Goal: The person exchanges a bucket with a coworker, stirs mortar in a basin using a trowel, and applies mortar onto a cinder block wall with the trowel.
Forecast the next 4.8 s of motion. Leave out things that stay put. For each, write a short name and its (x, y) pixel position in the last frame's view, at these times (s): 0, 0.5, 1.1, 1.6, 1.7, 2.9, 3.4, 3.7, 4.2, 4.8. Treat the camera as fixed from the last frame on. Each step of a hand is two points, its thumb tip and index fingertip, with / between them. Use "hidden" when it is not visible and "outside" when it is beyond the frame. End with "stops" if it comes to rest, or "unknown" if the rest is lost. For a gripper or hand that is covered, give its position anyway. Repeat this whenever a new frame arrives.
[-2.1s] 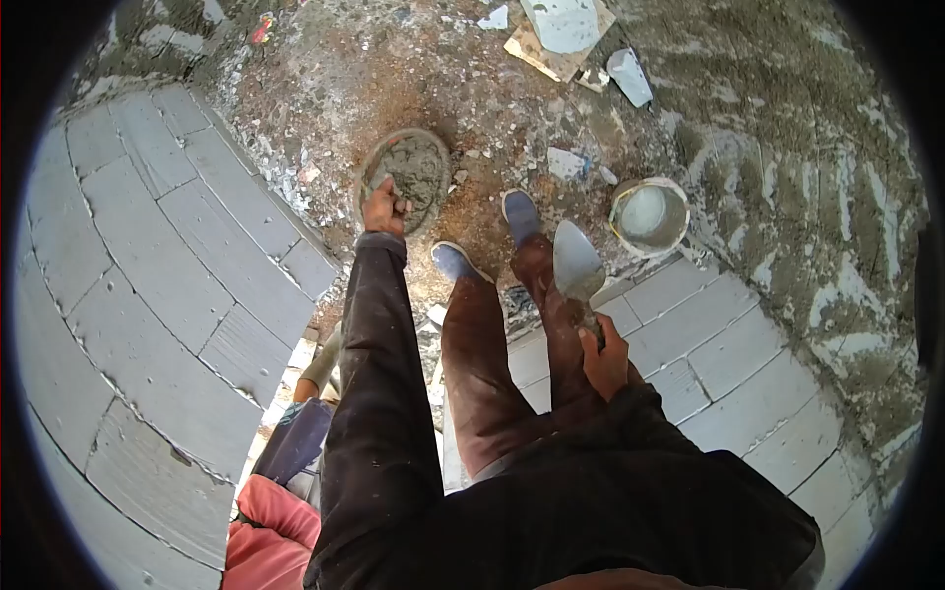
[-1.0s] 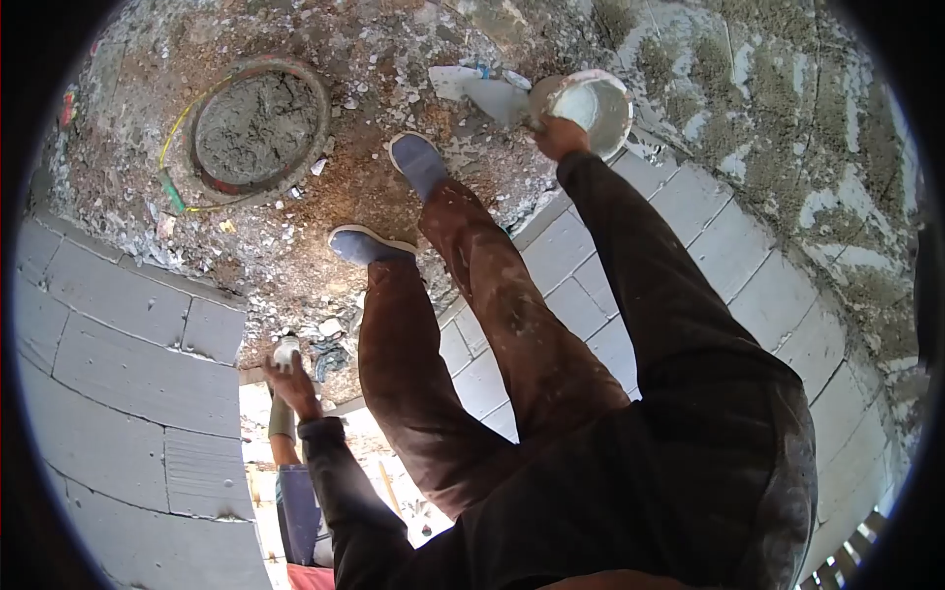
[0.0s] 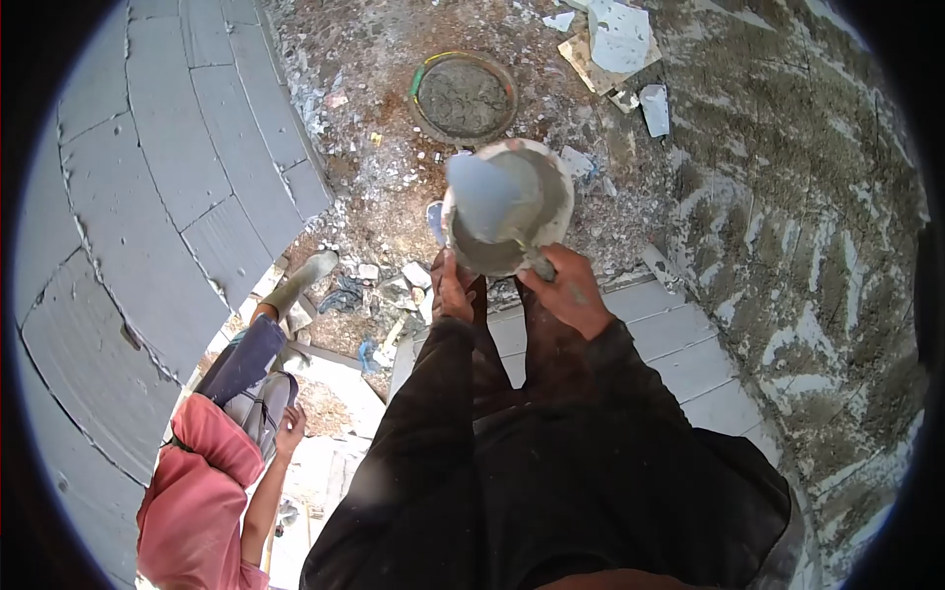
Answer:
metal pointed trowel: (493, 204) (387, 178) (382, 175) (366, 204) (348, 231) (265, 331) (471, 216) (485, 103) (470, 97) (458, 80)
white-stained reddish water bucket: (511, 206) (469, 176) (463, 173) (453, 175) (445, 183) (355, 291) (311, 345) stops
left hand: (446, 249)/(462, 254) (424, 240)/(449, 243) (420, 229)/(450, 230) (413, 244)/(440, 236) (410, 256)/(439, 243) (318, 359)/(324, 349) (366, 398)/(355, 392) (465, 313)/(425, 303) (459, 292)/(427, 287) (460, 289)/(431, 284)
right hand: (525, 271)/(535, 255) (452, 222)/(457, 197) (441, 211)/(444, 187) (429, 235)/(429, 214) (418, 258)/(419, 240) (315, 370)/(324, 342) (508, 243)/(518, 227) (512, 115)/(516, 107) (507, 113)/(507, 104) (476, 73)/(478, 65)

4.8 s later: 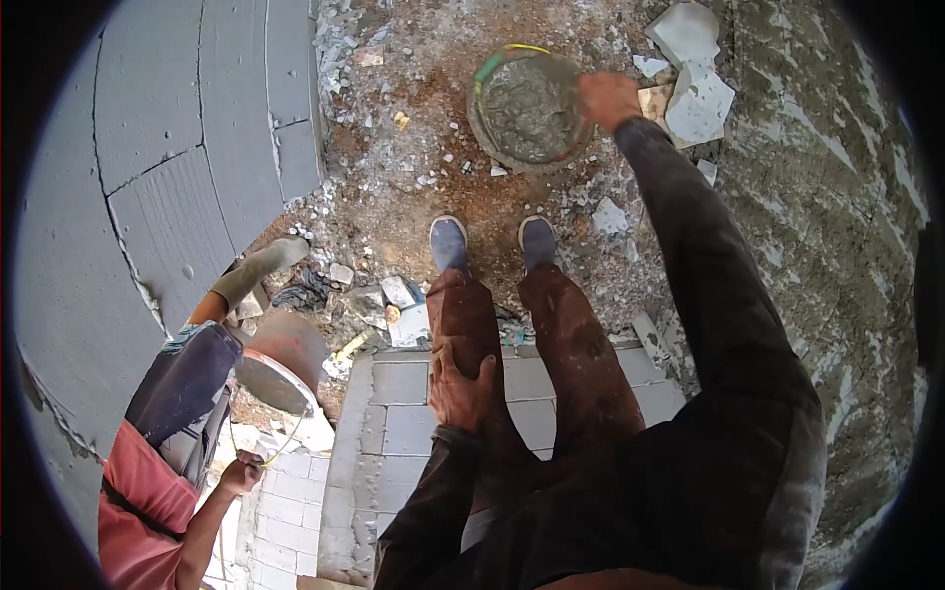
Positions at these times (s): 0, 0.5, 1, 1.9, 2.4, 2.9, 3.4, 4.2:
metal pointed trowel: (554, 91) (566, 128) (565, 123) (557, 117) (539, 123) (605, 212) (675, 335) (651, 330)
left hand: (488, 359)/(447, 340) (491, 360)/(453, 345) (487, 355)/(452, 342) (480, 355)/(443, 341) (493, 359)/(452, 346) (499, 373)/(459, 364) (506, 426)/(454, 409) (510, 419)/(463, 405)
right hand: (581, 93)/(585, 84) (598, 159)/(596, 150) (583, 131)/(583, 128) (568, 112)/(575, 109) (545, 178)/(548, 171) (606, 264)/(613, 247) (672, 371)/(675, 364) (673, 366)/(670, 344)

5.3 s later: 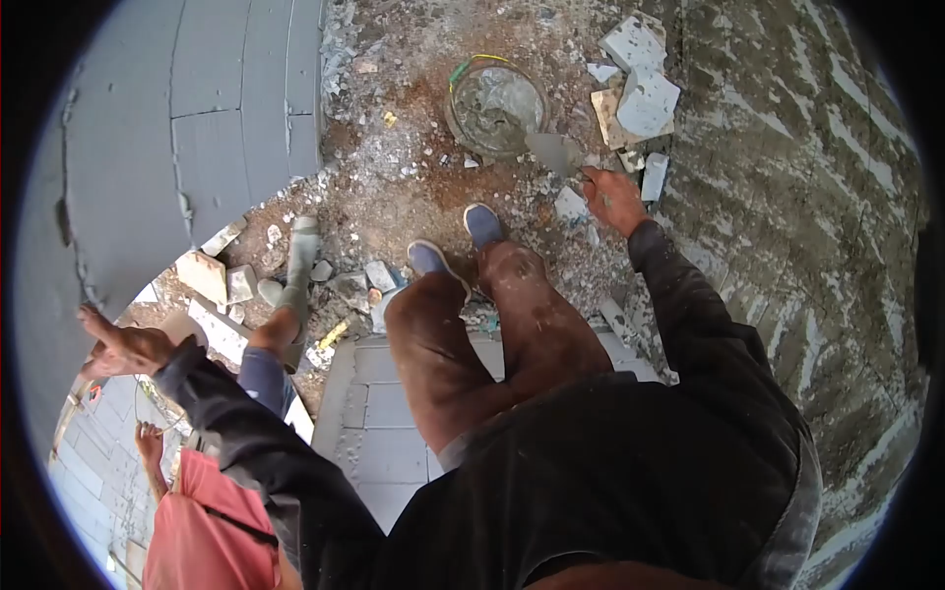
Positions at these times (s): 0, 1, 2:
metal pointed trowel: (555, 153) (499, 127) (498, 119)
left hand: (92, 309)/(76, 314) (136, 293)/(116, 302) (119, 277)/(93, 284)
right hand: (585, 181)/(585, 166) (529, 132)/(519, 141) (514, 146)/(518, 132)

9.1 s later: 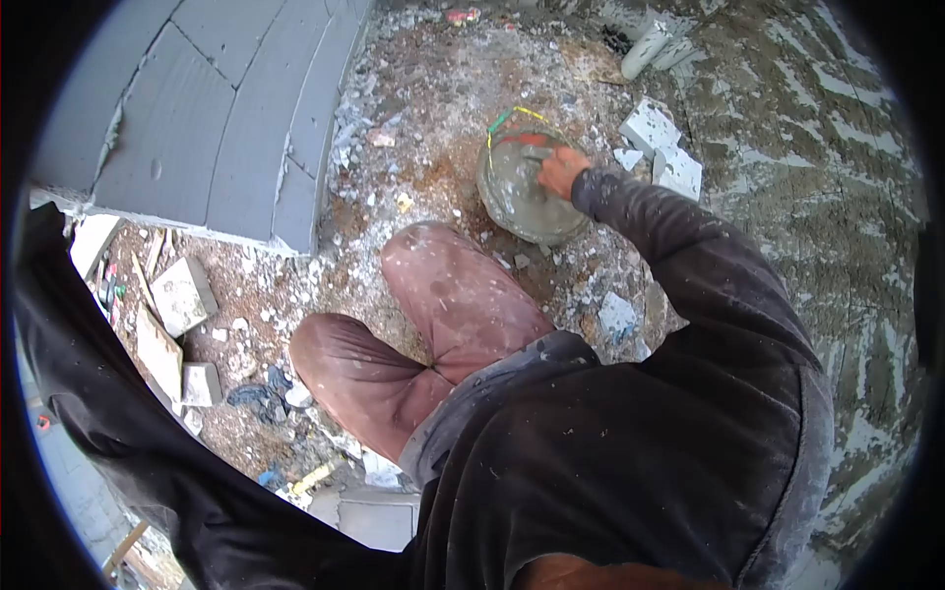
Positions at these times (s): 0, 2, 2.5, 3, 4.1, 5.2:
metal pointed trowel: (530, 171) hidden (538, 176) (591, 178) (553, 187) (556, 213)

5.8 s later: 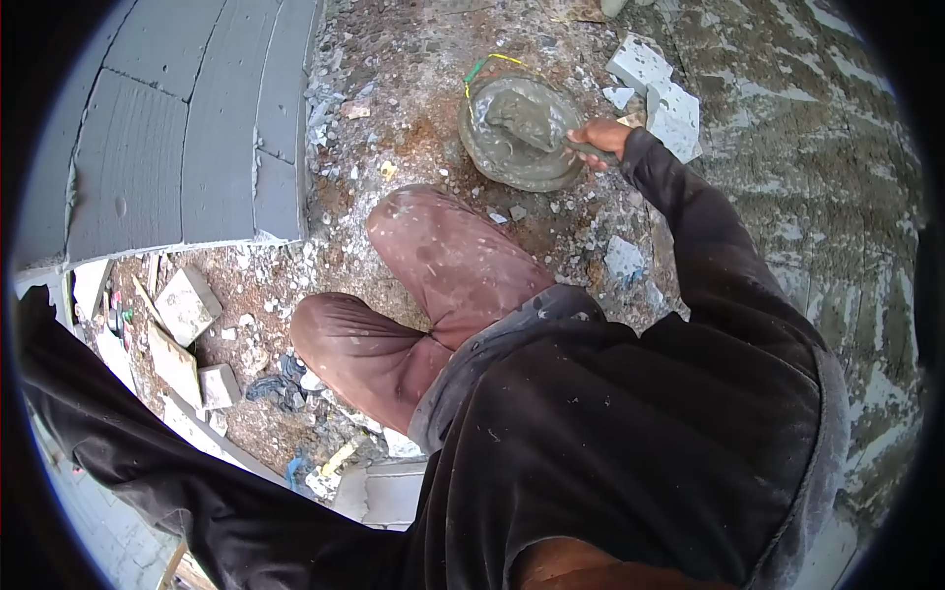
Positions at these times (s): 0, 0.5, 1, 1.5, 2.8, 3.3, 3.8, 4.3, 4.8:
metal pointed trowel: (534, 127) (555, 140) (542, 130) (439, 12) (452, 51) (477, 70) (550, 109) outside (555, 104)
right hand: (567, 129)/(571, 147) (572, 146)/(575, 133) (565, 152)/(565, 163) (388, 51)/(403, 40) (434, 102)/(441, 84) (525, 105)/(527, 94) (578, 141)/(566, 143) outside (565, 125)/(574, 122)

